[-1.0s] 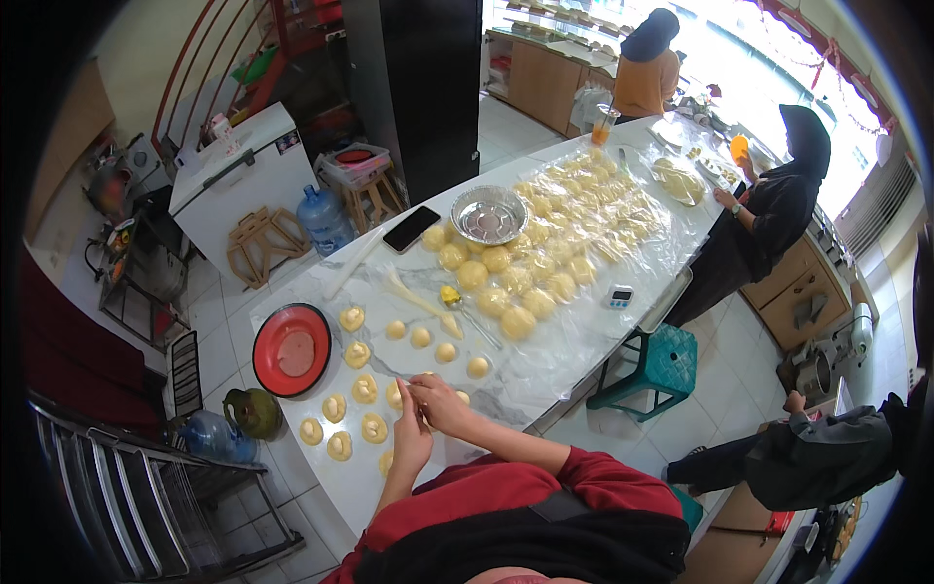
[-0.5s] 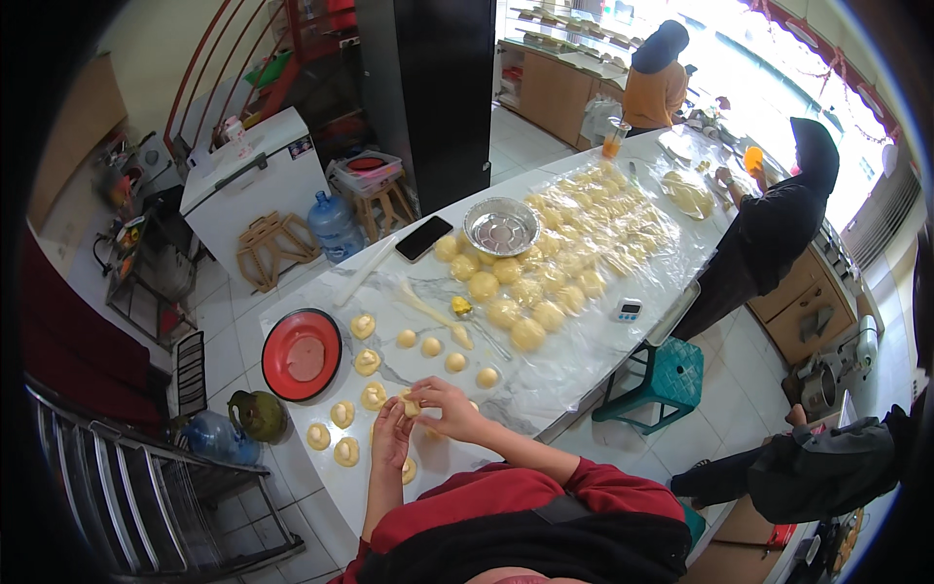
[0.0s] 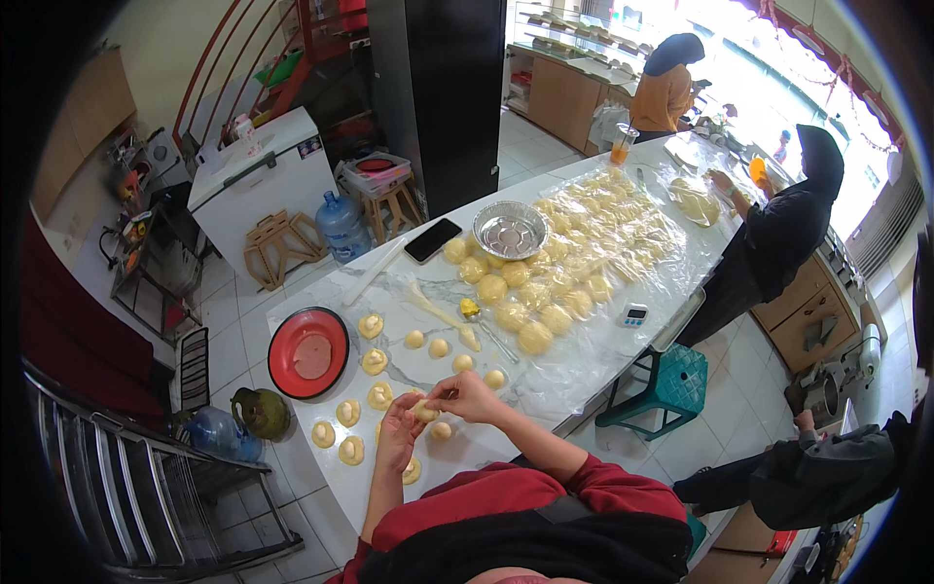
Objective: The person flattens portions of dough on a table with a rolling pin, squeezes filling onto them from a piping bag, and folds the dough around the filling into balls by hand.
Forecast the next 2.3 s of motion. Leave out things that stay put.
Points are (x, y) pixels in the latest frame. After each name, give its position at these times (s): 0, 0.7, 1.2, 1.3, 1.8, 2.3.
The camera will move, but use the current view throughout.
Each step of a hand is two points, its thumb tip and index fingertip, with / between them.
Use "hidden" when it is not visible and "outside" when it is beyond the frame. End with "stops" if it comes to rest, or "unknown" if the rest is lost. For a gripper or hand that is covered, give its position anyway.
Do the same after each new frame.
right hand: (433, 410)/(428, 402) (428, 407)/(426, 398) (429, 406)/(427, 402) (427, 403)/(425, 397) (429, 397)/(426, 385) (432, 393)/(426, 383)

